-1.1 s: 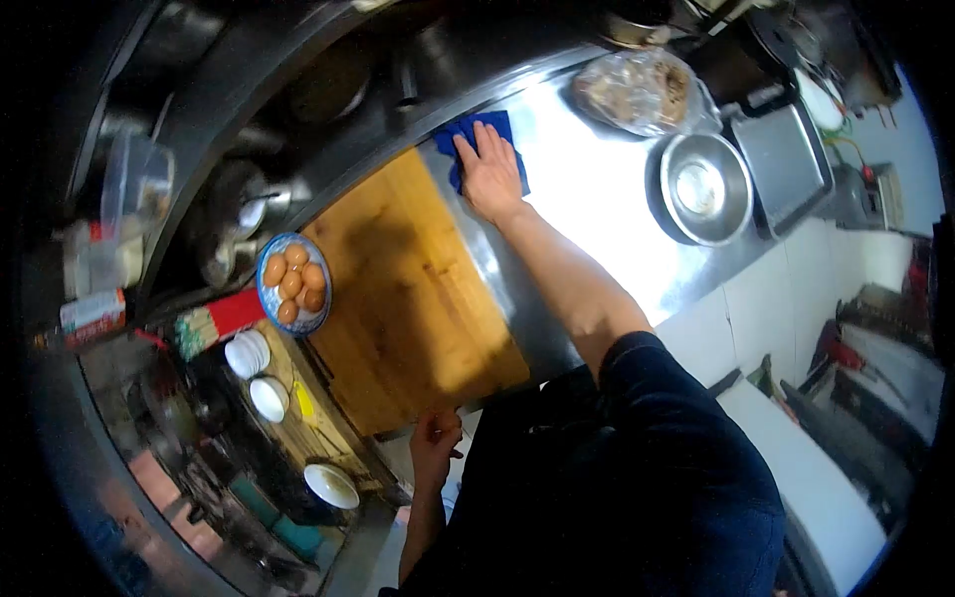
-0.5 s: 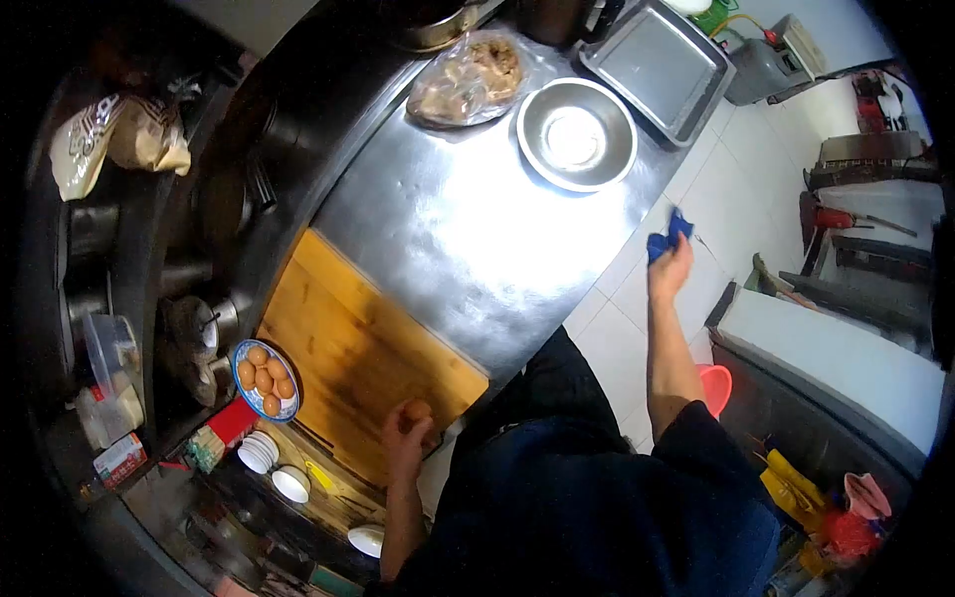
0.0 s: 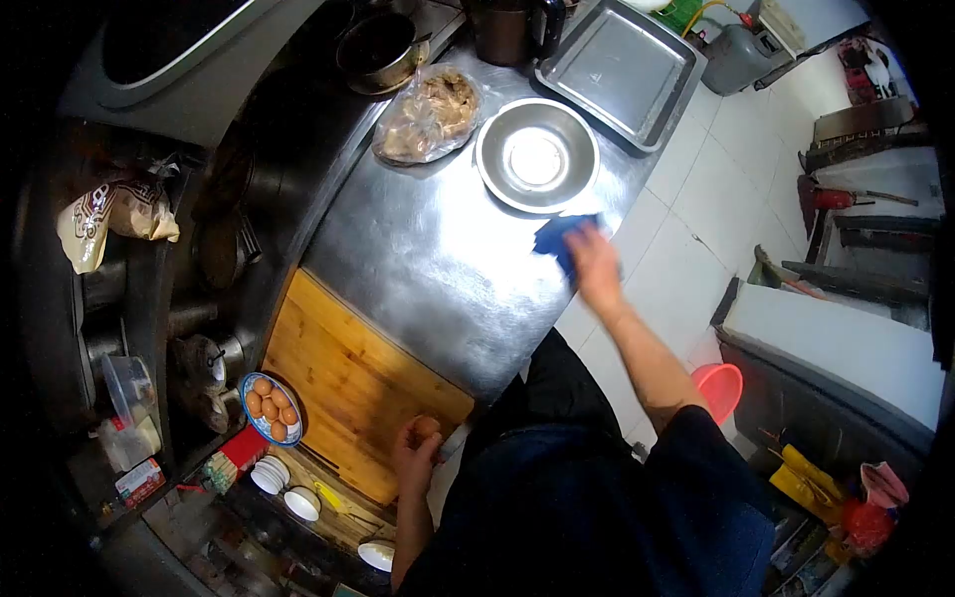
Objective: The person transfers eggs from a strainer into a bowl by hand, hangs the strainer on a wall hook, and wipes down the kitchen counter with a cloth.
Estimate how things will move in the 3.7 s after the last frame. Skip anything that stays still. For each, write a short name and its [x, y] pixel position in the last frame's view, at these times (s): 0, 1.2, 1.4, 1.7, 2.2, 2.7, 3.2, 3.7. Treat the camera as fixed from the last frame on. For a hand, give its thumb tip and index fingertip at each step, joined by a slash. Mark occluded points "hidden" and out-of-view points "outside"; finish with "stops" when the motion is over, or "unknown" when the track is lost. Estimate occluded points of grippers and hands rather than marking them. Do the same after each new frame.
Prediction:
blue cloth: [566, 243] [404, 247] [431, 283] [372, 216] [460, 363] [621, 205] [608, 223] [485, 267]
brown egg: [425, 427] [440, 444] [427, 442] [425, 454] [422, 441] [439, 418] [443, 412] [492, 368]
left hand: [436, 434]/[421, 417] [451, 447]/[436, 436] [438, 445]/[423, 433] [437, 456]/[425, 446] [434, 444]/[421, 434] [451, 426]/[436, 410] [460, 417]/[437, 402] [505, 380]/[489, 357]
right hand: [580, 255]/[574, 236] [400, 264]/[387, 252] [440, 288]/[418, 281] [368, 228]/[354, 210] [475, 375]/[444, 368] [626, 220]/[624, 195] [615, 227]/[616, 208] [613, 299]/[602, 285]

